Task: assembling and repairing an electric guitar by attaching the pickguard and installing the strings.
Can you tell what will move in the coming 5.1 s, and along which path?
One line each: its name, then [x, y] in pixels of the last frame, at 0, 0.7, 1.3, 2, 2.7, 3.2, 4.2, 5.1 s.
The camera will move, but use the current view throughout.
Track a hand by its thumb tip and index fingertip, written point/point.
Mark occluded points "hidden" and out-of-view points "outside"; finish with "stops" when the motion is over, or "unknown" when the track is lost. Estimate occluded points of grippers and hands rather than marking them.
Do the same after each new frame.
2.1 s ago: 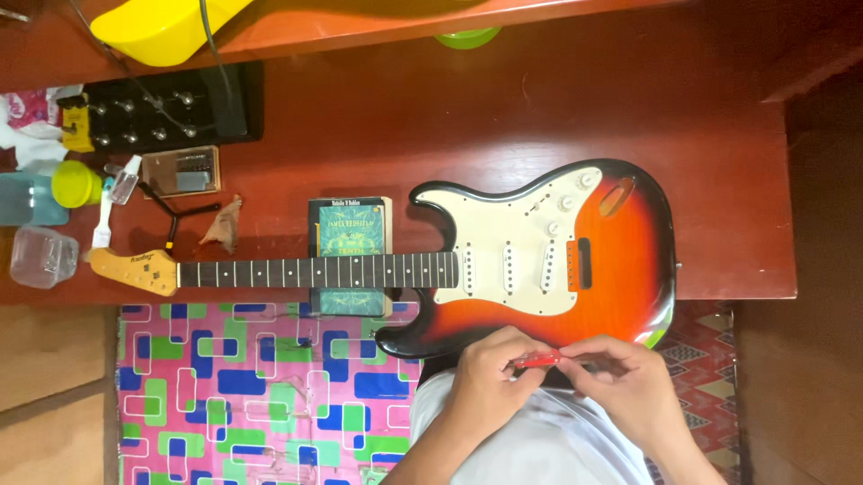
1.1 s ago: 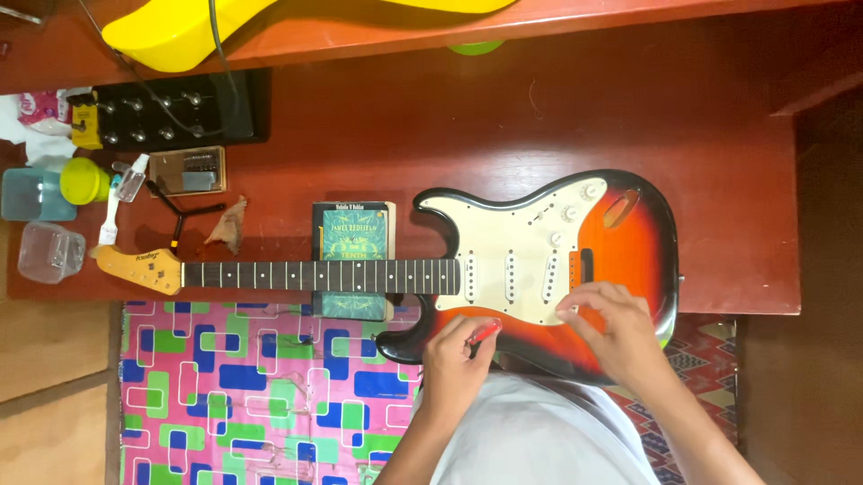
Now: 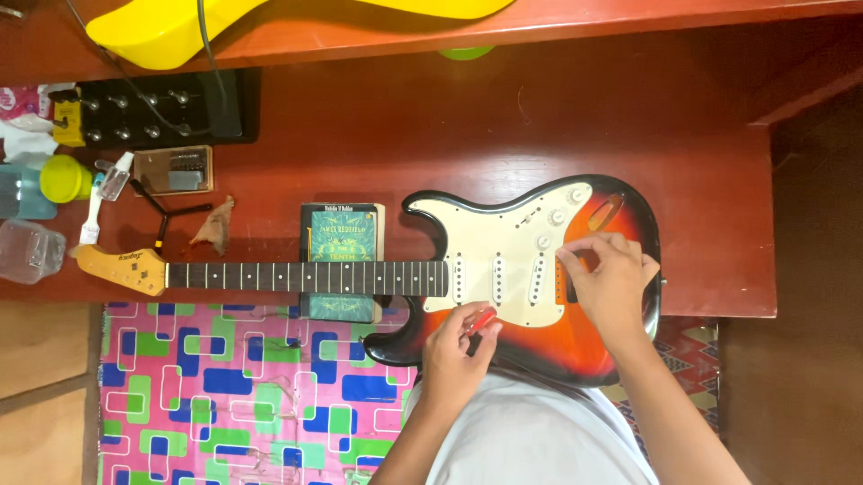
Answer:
red-handled screwdriver: [479, 322] [636, 291] [628, 258] [616, 257] [597, 253] [605, 239] [595, 237] [582, 229]
left hand: [497, 328]/[490, 309] [581, 276]/[592, 266] [552, 256]/[556, 249] [553, 257]/[557, 251] [609, 256]/[606, 236] [607, 254]/[600, 193] [594, 249]/[610, 237] [589, 244]/[595, 223]
right hand: [560, 254]/[564, 254] [640, 303]/[639, 289] [639, 263]/[639, 255] [617, 263]/[626, 256] [585, 264]/[590, 241] [615, 263]/[618, 225] [604, 250]/[608, 236] [597, 237]/[600, 228]

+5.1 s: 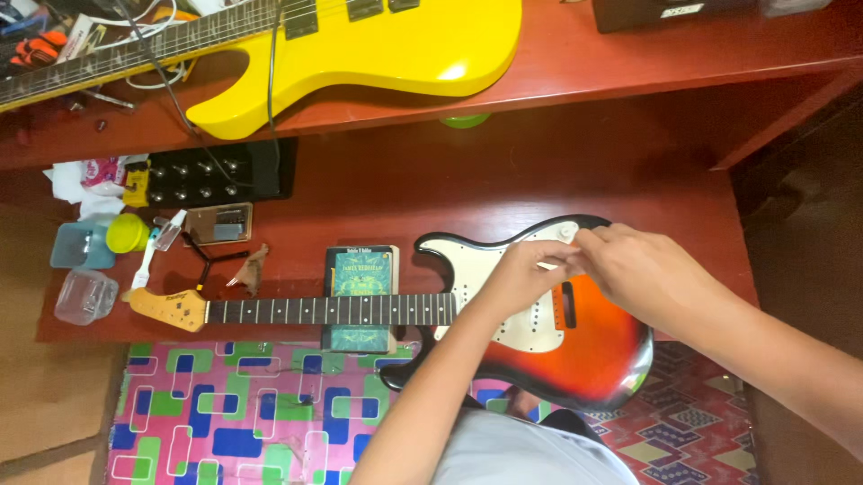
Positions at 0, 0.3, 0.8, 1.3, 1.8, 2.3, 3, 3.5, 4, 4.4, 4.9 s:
red-handled screwdriver: [572, 259] [546, 252] [404, 244] [502, 321] [514, 296] [534, 284] [469, 275] [465, 277] [459, 278] [444, 273] [431, 266]
left hand: [579, 271]/[582, 253] [538, 269]/[546, 268] [344, 285]/[343, 259] [341, 279]/[345, 275] [441, 282]/[448, 281] [448, 291]/[452, 290] [437, 285]/[445, 281] [436, 286]/[442, 281] [428, 275]/[437, 271] [439, 273]/[441, 262] [438, 275]/[430, 262]
right hand: [584, 264]/[587, 257] [541, 263]/[547, 257] [393, 250]/[411, 268] [509, 280]/[502, 286] [529, 286]/[519, 284] [545, 269]/[530, 267] [468, 274]/[469, 270] [463, 274]/[468, 272] [446, 276]/[465, 285] [452, 285]/[453, 278] [447, 282]/[439, 248]

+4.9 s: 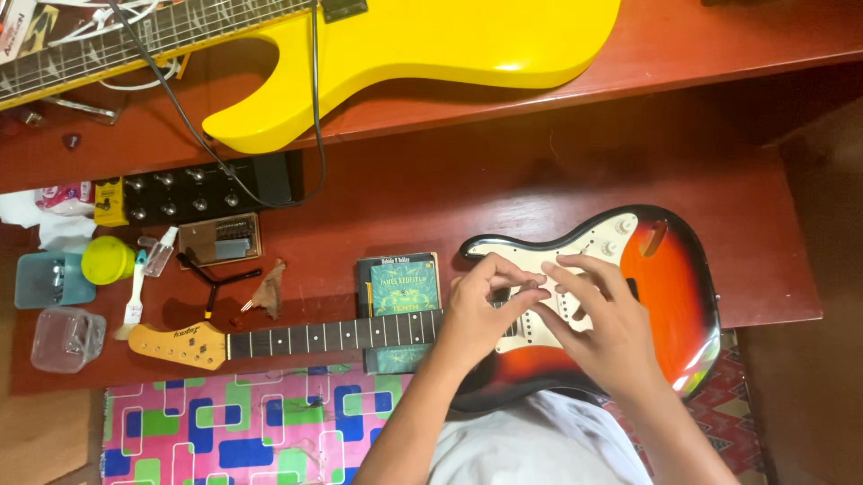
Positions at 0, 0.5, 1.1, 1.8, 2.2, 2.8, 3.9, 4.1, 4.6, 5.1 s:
red-handled screwdriver: [530, 286] [534, 284] [524, 279] [516, 276] [531, 269] [552, 269] [602, 275] [626, 290] [696, 327] [703, 330]
left hand: [541, 295]/[528, 281] [517, 297]/[545, 279] [536, 299]/[541, 289] [522, 287]/[521, 282] [533, 280]/[538, 267] [363, 280]/[377, 271] [397, 301]/[394, 282] [396, 298]/[398, 283] [396, 295]/[399, 285] [407, 296]/[411, 286]
right hand: [549, 302]/[548, 267] [540, 295]/[552, 295] [540, 296]/[544, 287] [574, 291]/[548, 280] [546, 275]/[546, 256] [544, 265]/[568, 268] [617, 237]/[613, 242] [644, 251]/[640, 259] [747, 293]/[719, 297] [744, 294]/[717, 298]

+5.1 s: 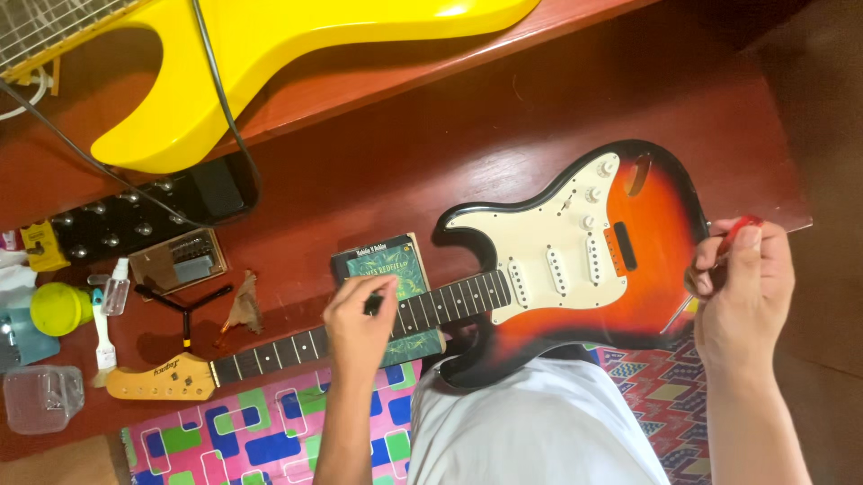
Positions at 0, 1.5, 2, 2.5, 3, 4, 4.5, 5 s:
red-handled screwdriver: [711, 269] [543, 189] [534, 196] [528, 198] [528, 196] [515, 189] [502, 193] [512, 184]
left hand: [393, 288]/[394, 277] [488, 220]/[492, 215] [485, 219]/[489, 219] [484, 219]/[486, 219] [532, 199]/[531, 183] [528, 200]/[516, 155] [524, 210]/[527, 194] [535, 198]/[516, 195]
right hand: [751, 225]/[721, 233] [551, 174]/[547, 173] [545, 184]/[543, 184] [514, 195]/[539, 191] [519, 203]/[535, 200] [522, 206]/[537, 172] [513, 200]/[522, 191] [507, 192]/[548, 187]

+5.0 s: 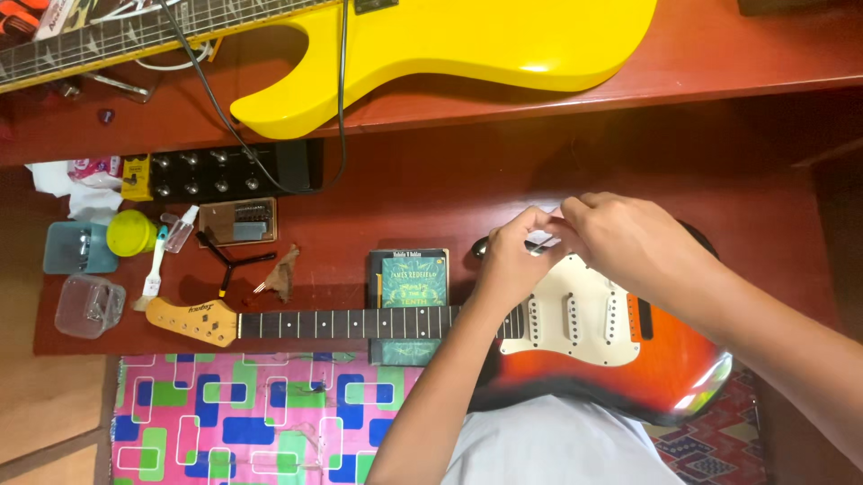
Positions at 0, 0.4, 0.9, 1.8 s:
red-handled screwdriver: [556, 226] [550, 232] [580, 232] [724, 349]
left hand: [573, 244]/[557, 237] [557, 244]/[557, 233] [411, 296]/[429, 285] [580, 358]/[588, 356]
right hand: [550, 231]/[588, 236] [560, 241]/[562, 238] [579, 236]/[612, 234] [758, 345]/[762, 344]

